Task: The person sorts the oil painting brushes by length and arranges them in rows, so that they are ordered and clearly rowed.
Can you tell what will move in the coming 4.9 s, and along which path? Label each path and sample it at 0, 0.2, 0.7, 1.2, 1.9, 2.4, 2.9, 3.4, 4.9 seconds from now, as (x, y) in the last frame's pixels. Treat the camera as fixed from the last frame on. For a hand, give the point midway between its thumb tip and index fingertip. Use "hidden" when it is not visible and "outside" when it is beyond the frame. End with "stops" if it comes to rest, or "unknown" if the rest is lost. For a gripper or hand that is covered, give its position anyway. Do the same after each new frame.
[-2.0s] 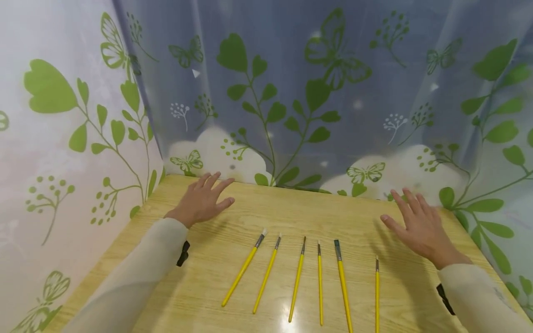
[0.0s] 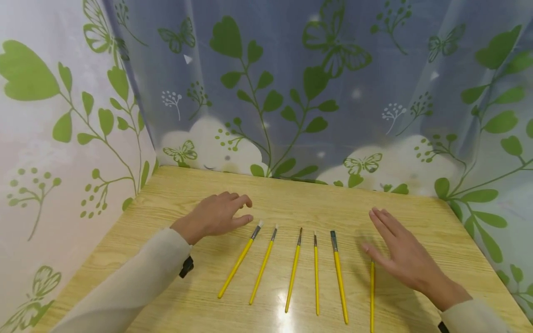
yellow brush with wide white bristles: (241, 259) (241, 259) (241, 259) (241, 259) (241, 259) (240, 259) (240, 259) (240, 259) (204, 220)
left hand: (252, 211) (251, 216) (247, 230) (248, 239) (245, 248) (245, 251) (243, 250) (242, 250) (207, 215)
right hand: (361, 225) (358, 229) (358, 242) (359, 255) (365, 271) (368, 276) (373, 277) stops

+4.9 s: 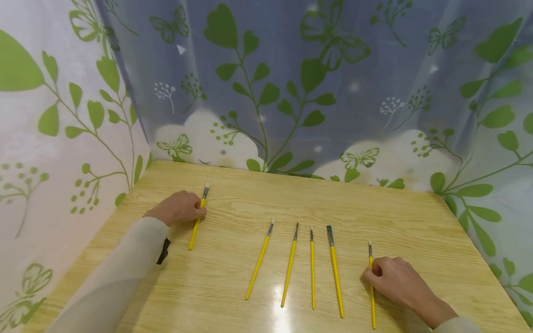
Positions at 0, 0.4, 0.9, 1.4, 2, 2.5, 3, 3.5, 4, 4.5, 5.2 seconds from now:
left hand: (202, 210) (198, 209) (196, 210) (198, 210) (202, 203) (222, 205) (248, 217) (275, 228) (307, 244) (322, 258) (331, 265)

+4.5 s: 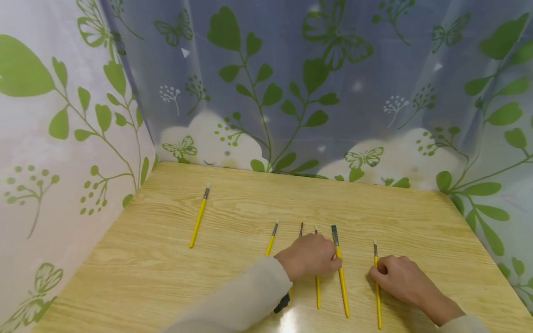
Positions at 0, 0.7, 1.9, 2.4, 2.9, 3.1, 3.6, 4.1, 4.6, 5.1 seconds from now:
yellow brush with wide dark bristles: (341, 271) (341, 271) (313, 248) (269, 226) (235, 217) (225, 215) (216, 215) stops
left hand: (326, 258) (335, 264) (308, 244) (266, 224) (235, 215) (226, 213) (217, 214) stops

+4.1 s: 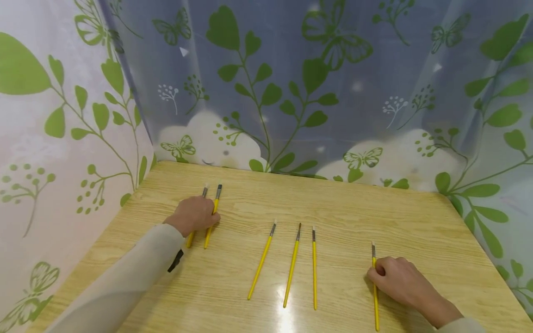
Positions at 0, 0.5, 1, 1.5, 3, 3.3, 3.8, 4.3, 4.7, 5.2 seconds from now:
thin yellow brush with fine tip: (376, 286) (375, 286) (375, 286) (375, 285) (386, 246) stops
left hand: (214, 216) (214, 216) (214, 217) (214, 216) (224, 219) (224, 220) (230, 223) (247, 238) (258, 250) (261, 255)
right hand: (370, 270) (371, 270) (371, 270) (371, 269) (381, 233) (383, 231) (379, 234) stops

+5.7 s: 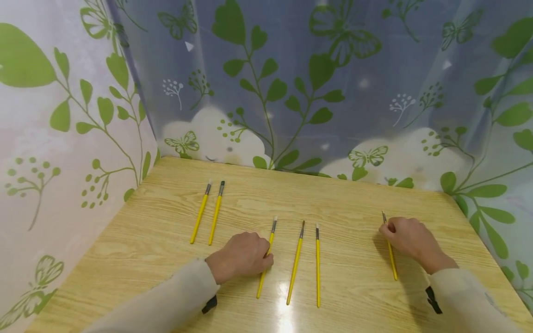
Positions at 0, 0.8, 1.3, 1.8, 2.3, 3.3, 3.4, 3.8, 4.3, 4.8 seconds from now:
slim yellow brush with white tip: (266, 257) (264, 246) (262, 223) (256, 215) (251, 214) stops
thin yellow brush with white tip: (318, 265) (318, 265) (318, 265) (318, 265) (318, 265) (321, 266) (322, 266) (329, 260) (345, 248) (361, 239)
left hand: (263, 253) (260, 241) (259, 220) (255, 214) (251, 212) (250, 213) (250, 213) (249, 214) (250, 212) (257, 215)
right hand: (383, 229) (360, 236) (342, 246) (330, 254) (324, 260) (322, 261) (323, 261) (329, 255) (346, 243) (359, 237)

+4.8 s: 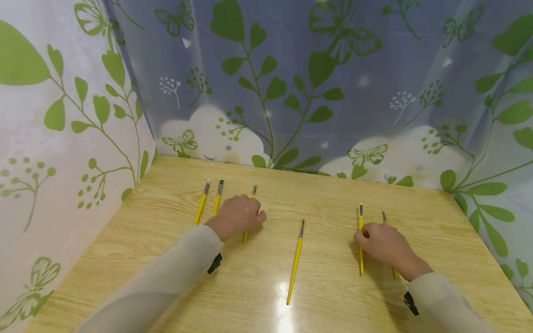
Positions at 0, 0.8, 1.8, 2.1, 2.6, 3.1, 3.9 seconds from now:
yellow brush with brown bristles: (296, 262) (296, 262) (295, 262) (295, 262) (296, 263) (295, 254) (269, 219)
thin yellow brush with white tip: (361, 238) (374, 238) (377, 242) stops
left hand: (256, 215) (287, 247) (289, 256) (289, 257) (289, 259) (288, 250) (267, 218)
right hand: (359, 236) (369, 236) (372, 239) (371, 239) (372, 239) (373, 238) (366, 233)

